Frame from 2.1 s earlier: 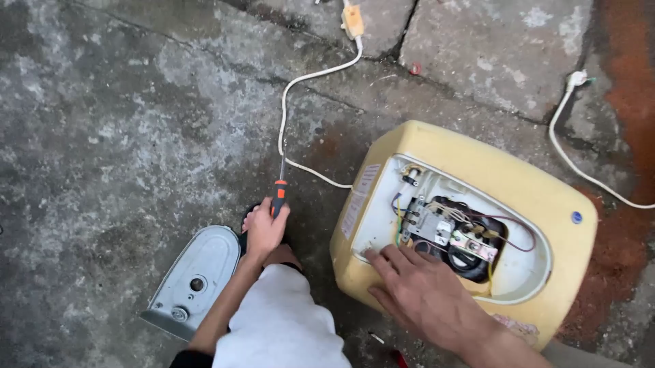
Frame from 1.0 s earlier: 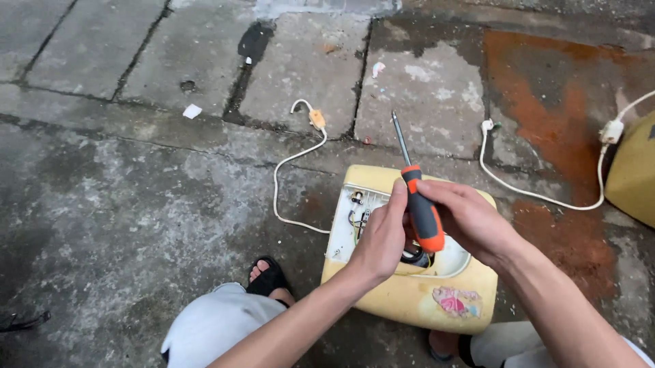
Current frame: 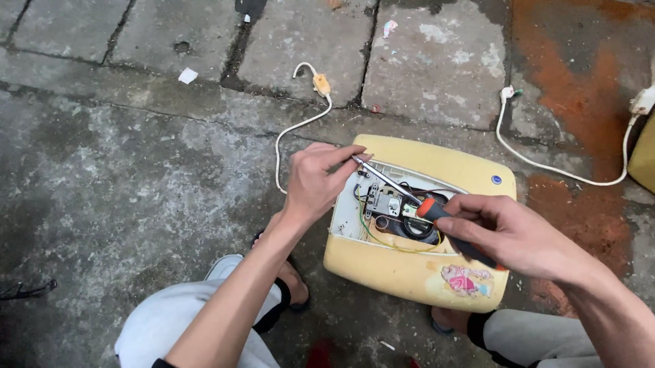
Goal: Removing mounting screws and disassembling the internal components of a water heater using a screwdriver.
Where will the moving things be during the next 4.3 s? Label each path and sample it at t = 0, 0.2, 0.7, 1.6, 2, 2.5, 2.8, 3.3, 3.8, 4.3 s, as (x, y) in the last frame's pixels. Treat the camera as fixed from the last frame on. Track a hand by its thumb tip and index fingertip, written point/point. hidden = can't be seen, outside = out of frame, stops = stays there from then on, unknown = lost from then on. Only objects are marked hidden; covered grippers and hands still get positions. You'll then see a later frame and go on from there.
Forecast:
orange and grey screwdriver: (431, 211) (435, 202) (441, 204) (438, 196) (368, 150) (355, 144) (378, 134) (382, 130) (385, 146) (361, 148)
left hand: (358, 161)/(363, 149) (354, 165)/(364, 155) (361, 199)/(363, 185) (362, 224)/(364, 219) (347, 175)/(345, 170) (343, 180)/(352, 167) (333, 182)/(338, 165) (351, 184)/(352, 173) (374, 190)/(363, 142) (371, 165)/(365, 161)
right hand: (443, 225)/(439, 243) (454, 220)/(444, 232) (462, 225)/(459, 205) (465, 214)/(452, 190) (361, 168)/(365, 141) (355, 160)/(365, 139) (371, 141)/(380, 126) (366, 126)/(406, 100) (373, 126)/(402, 137) (371, 155)/(342, 124)

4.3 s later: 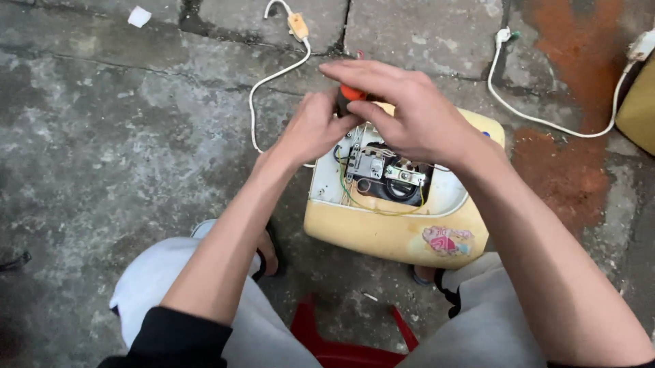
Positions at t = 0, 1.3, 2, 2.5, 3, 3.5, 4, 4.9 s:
orange and grey screwdriver: (348, 99) (371, 99) (364, 85) (355, 81) (365, 98) (361, 90) (370, 90) (370, 82)
left hand: (359, 119)/(352, 114) (368, 119)/(361, 104) (364, 111)/(359, 114) (357, 103)/(341, 100) (364, 115)/(365, 105) (357, 114)/(348, 104) (368, 115)/(361, 104) (370, 102)/(367, 94)
right hand: (360, 108)/(326, 69) (359, 82)/(383, 83) (365, 91)/(350, 23) (351, 87)/(351, 31) (358, 54)/(403, 77) (343, 61)/(384, 80) (354, 74)/(397, 74) (364, 92)/(393, 68)

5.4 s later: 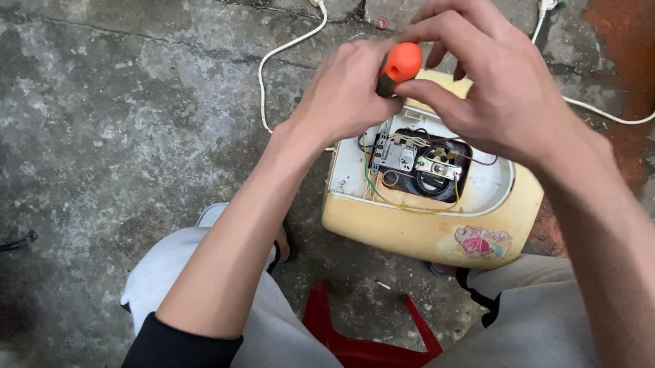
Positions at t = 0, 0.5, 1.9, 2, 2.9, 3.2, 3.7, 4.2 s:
orange and grey screwdriver: (395, 72) (414, 86) (394, 93) (399, 84) (407, 69) (403, 65) (381, 86) (389, 79)
left hand: (393, 96)/(393, 72) (410, 109)/(399, 93) (391, 109)/(379, 100) (398, 103)/(377, 100) (387, 96)/(387, 99) (406, 102)/(391, 83) (385, 95)/(380, 95) (376, 104)/(370, 95)
right hand: (408, 84)/(411, 39) (395, 61)/(460, 68) (405, 108)/(380, 60) (400, 92)/(402, 55) (385, 75)/(421, 39) (400, 63)/(431, 32) (393, 97)/(372, 59) (406, 96)/(381, 37)

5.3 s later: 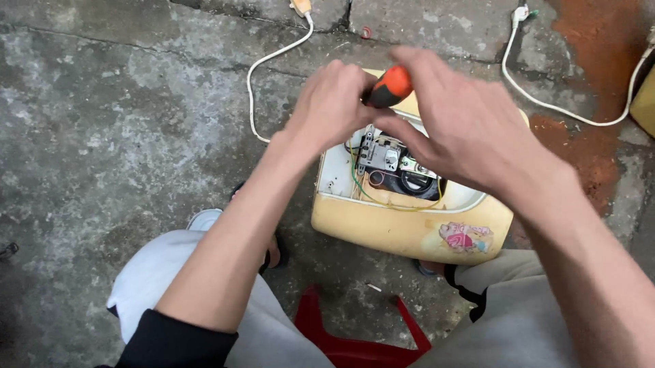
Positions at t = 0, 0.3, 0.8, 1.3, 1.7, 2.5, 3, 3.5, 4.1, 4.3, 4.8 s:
orange and grey screwdriver: (386, 90) (387, 91) (383, 101) (397, 88) (395, 77) (390, 86) (382, 83) (385, 77) (392, 87) (386, 82) (394, 92)
left hand: (379, 115)/(375, 104) (383, 116)/(373, 108) (377, 117)/(377, 113) (382, 109)/(388, 104) (383, 101)/(396, 58) (391, 109)/(370, 103) (377, 105)/(371, 92) (392, 93)/(371, 96) (380, 111)/(371, 105) (369, 99)/(363, 103) (378, 112)/(374, 109)
right hand: (380, 118)/(400, 50) (387, 91)/(414, 70) (406, 108)/(386, 66) (383, 84)/(417, 74) (387, 71)/(428, 50) (384, 92)/(421, 79) (403, 104)/(388, 34) (388, 77)/(415, 51) (383, 94)/(421, 65) (368, 82)/(415, 63) (384, 105)/(416, 83)

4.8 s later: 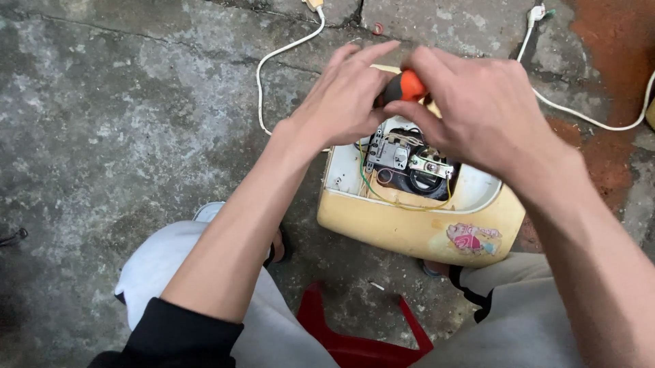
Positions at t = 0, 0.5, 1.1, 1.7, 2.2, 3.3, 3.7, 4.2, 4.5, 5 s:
orange and grey screwdriver: (401, 89) (411, 80) (411, 84) (411, 85) (401, 99) (408, 88) (410, 94) (420, 92) (409, 84) (408, 85)
left hand: (384, 110)/(381, 107) (400, 106)/(396, 100) (394, 112)/(396, 104) (398, 111)/(399, 102) (381, 115)/(379, 113) (397, 110)/(393, 106) (394, 115)/(388, 111) (403, 125)/(409, 112) (395, 109)/(407, 103) (395, 112)/(400, 109)
right hand: (391, 102)/(424, 79) (403, 86)/(439, 61) (405, 87)/(438, 68) (405, 89)/(439, 65) (405, 112)/(426, 84) (408, 98)/(431, 67) (408, 103)/(444, 81) (398, 71)/(462, 81) (396, 98)/(417, 42) (407, 93)/(425, 60)

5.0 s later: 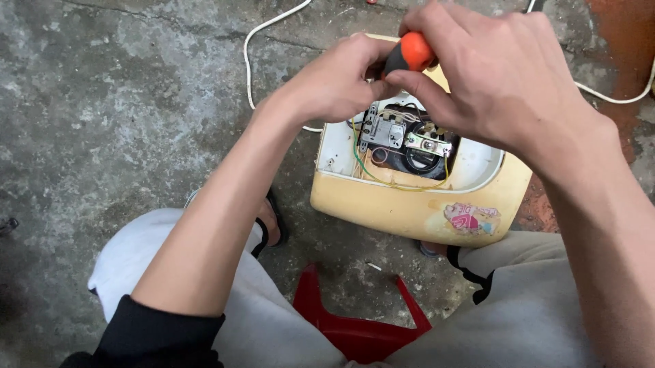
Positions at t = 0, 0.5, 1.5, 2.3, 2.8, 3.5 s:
orange and grey screwdriver: (404, 57) (400, 57) (391, 50) (388, 49) (374, 54) (394, 46)
left hand: (390, 89)/(396, 85) (386, 87)/(393, 78) (379, 83)/(385, 70) (377, 72)/(375, 72) (362, 81)/(365, 75) (397, 80)/(385, 74)
right hand: (403, 67)/(422, 27) (397, 71)/(419, 28) (379, 60)/(414, 14) (358, 44)/(402, 16) (366, 62)/(362, 18) (383, 47)/(423, 5)

